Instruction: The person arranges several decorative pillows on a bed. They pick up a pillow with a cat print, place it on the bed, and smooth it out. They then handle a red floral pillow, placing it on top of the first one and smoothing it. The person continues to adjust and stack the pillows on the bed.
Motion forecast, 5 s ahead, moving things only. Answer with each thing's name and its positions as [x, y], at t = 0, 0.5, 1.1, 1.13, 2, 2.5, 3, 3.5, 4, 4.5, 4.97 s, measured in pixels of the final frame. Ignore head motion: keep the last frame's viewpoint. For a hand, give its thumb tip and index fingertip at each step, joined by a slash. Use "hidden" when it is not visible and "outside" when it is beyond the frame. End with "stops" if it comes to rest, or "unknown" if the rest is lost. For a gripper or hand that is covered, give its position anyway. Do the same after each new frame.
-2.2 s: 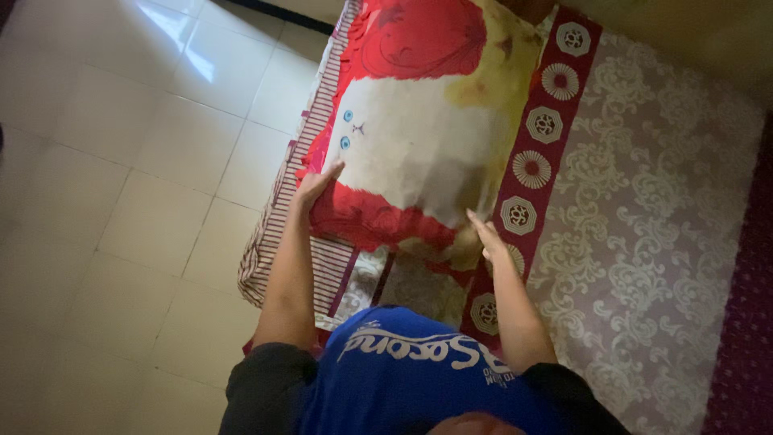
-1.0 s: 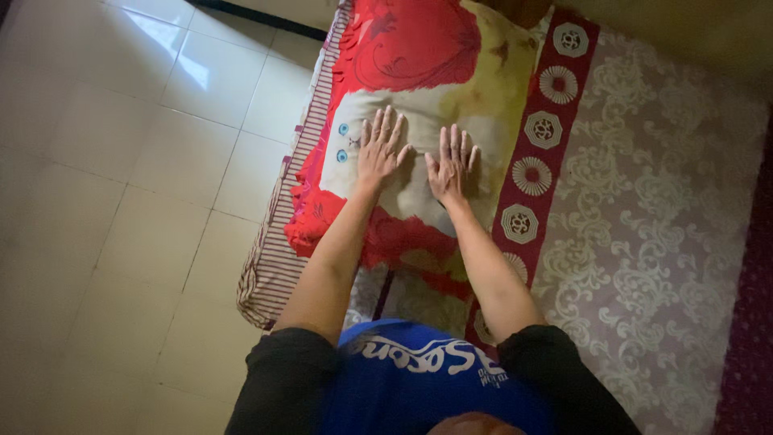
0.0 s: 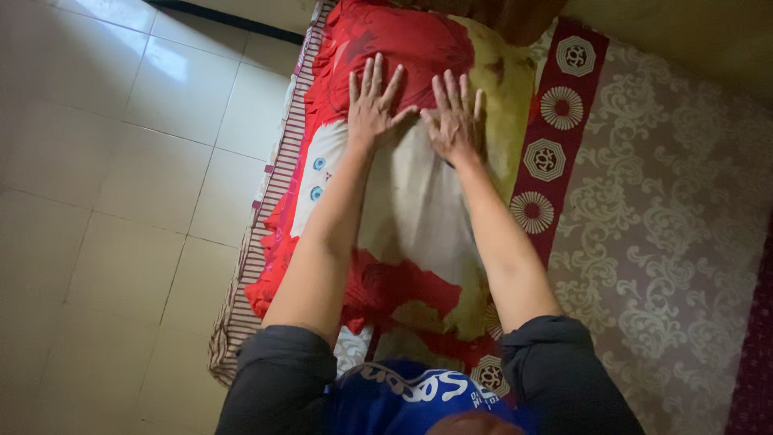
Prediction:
left hand: [416, 107]/[399, 64] [374, 94]/[354, 67] [368, 174]/[343, 145] [367, 180]/[341, 151] [372, 250]/[358, 224] [377, 242]/[366, 214] [381, 231]/[367, 204] [344, 197]/[324, 174] [403, 160]/[388, 125] [418, 115]/[402, 71] [389, 97]/[370, 67]
right hand: [423, 112]/[439, 74] [472, 110]/[502, 94] [480, 196]/[506, 183] [479, 202]/[504, 189] [436, 276]/[447, 255] [442, 259]/[466, 237] [412, 265]/[426, 241] [480, 236]/[508, 224] [426, 175]/[443, 145] [424, 115]/[439, 79] [471, 105]/[504, 87]

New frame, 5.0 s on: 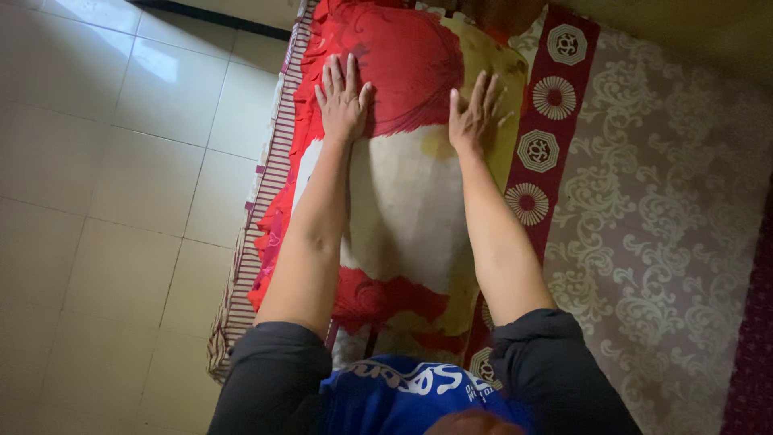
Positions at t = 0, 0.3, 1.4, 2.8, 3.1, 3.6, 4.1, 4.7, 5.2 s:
left hand: [371, 86]/[350, 57] [369, 124]/[343, 97] [340, 237]/[304, 220] [265, 365]/[263, 373] outside outside outside outside outside
right hand: [454, 91]/[487, 71] [459, 129]/[488, 112] [449, 250]/[475, 238] [455, 334]/[455, 349] [401, 408]/[412, 409] outside outside outside outside

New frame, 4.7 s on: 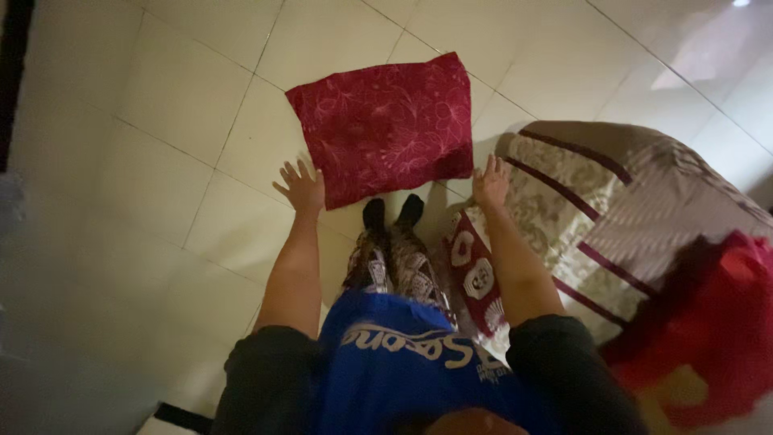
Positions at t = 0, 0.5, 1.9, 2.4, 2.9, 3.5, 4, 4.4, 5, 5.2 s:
red floral pillow: [386, 130] [386, 130] [353, 105] [418, 158] [568, 222] outside outside outside outside outside
left hand: [319, 168]/[296, 158] [298, 119]/[276, 111] [300, 122]/[293, 136] [360, 185]/[346, 193] [528, 244]/[505, 237] outside outside [765, 266]/[750, 242] outside outside
right hand: [474, 165]/[492, 147] [457, 90]/[474, 75] [410, 109]/[426, 97] [495, 205]/[516, 195] [668, 355]/[684, 347] outside outside outside outside outside

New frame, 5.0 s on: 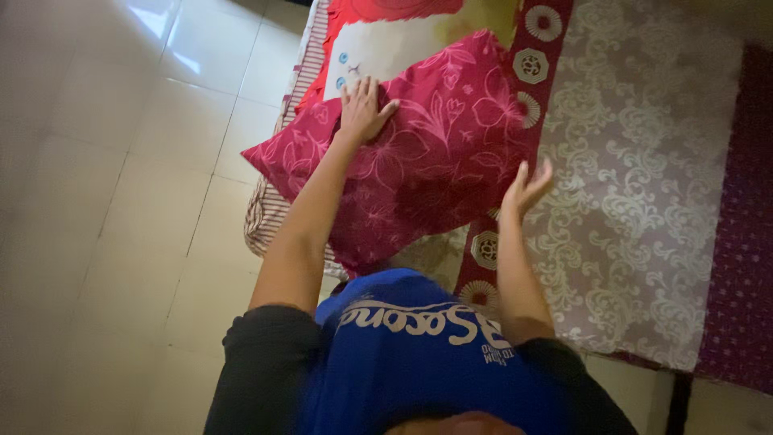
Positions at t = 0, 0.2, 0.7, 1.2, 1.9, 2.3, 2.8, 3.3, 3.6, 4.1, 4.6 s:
red floral pillow: [405, 157] [405, 158] [408, 167] [468, 115] [431, 113] [424, 108] [419, 112] stops
left hand: [397, 101]/[373, 76] [407, 110]/[378, 85] [405, 135]/[392, 120] [387, 105]/[385, 84] [374, 41]/[356, 34] outside outside [425, 44]/[419, 0] [422, 52]/[418, 14] [407, 132]/[399, 98] [355, 140]/[336, 114]
right hand: [522, 161]/[547, 157] [488, 194]/[468, 197] [483, 206]/[471, 201] [548, 156]/[570, 136] [514, 56]/[518, 58] [526, 18]/outside [512, 17]/outside [427, 46]/[448, 7] [425, 54]/[444, 19] [423, 125]/[444, 98] [461, 168]/[484, 152]

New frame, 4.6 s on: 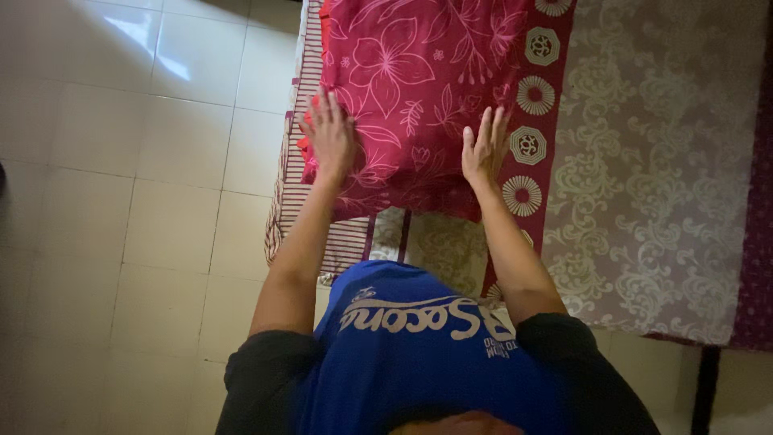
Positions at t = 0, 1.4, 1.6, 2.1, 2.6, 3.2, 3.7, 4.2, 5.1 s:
cat print pillow with red ruffle: hidden hidden hidden hidden hidden [314, 133] [392, 58] [490, 117] [404, 261]
red floral pillow: [417, 79] [417, 79] [417, 79] [417, 79] [426, 90] [443, 102] [498, 138] [572, 203] [520, 221]
left hand: [353, 114]/[330, 89] [356, 129]/[341, 126] [357, 115]/[334, 121] [349, 92]/[335, 95] [354, 91]/[330, 93] [371, 93]/[365, 85] [422, 119]/[411, 100] [503, 183]/[493, 157] [493, 235]/[492, 204]
right hand: [468, 127]/[491, 106] [505, 123]/[511, 133] [500, 121]/[506, 131] [514, 100]/[520, 100] [504, 97]/[501, 103] [538, 104]/[544, 92] [600, 145]/[597, 139] [664, 231]/[662, 221] [535, 219]/[557, 199]

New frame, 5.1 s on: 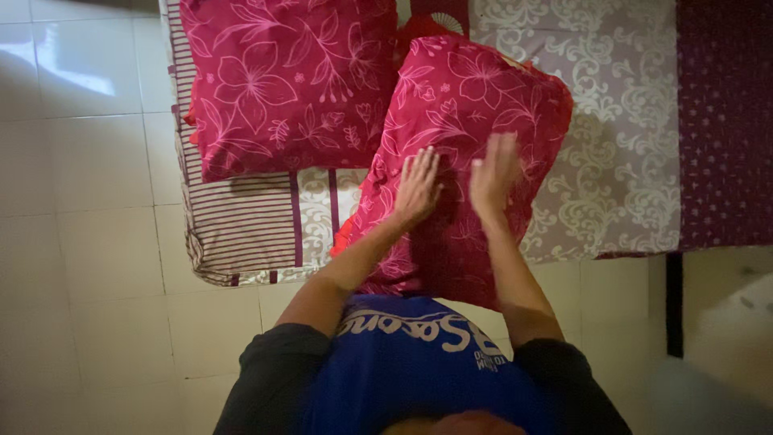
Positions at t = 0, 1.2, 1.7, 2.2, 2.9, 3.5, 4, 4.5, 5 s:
red floral pillow: [292, 73] [292, 73] [292, 73] [292, 73] [292, 73] [292, 73] [292, 73] [292, 73] outside
left hand: [441, 185]/[434, 153] [262, 104]/[238, 91] [273, 143]/[245, 121] [270, 149]/[245, 122] [174, 97]/[146, 60] [180, 38]/outside [274, 30]/outside outside outside
right hand: [479, 160]/[496, 135] [412, 87]/[414, 79] [360, 127]/[368, 116] [359, 143]/[374, 130] [269, 61]/[291, 39] [284, 53]/[307, 38] [275, 50]/[293, 32] [318, 64]/[348, 68] [349, 105]/[372, 128]

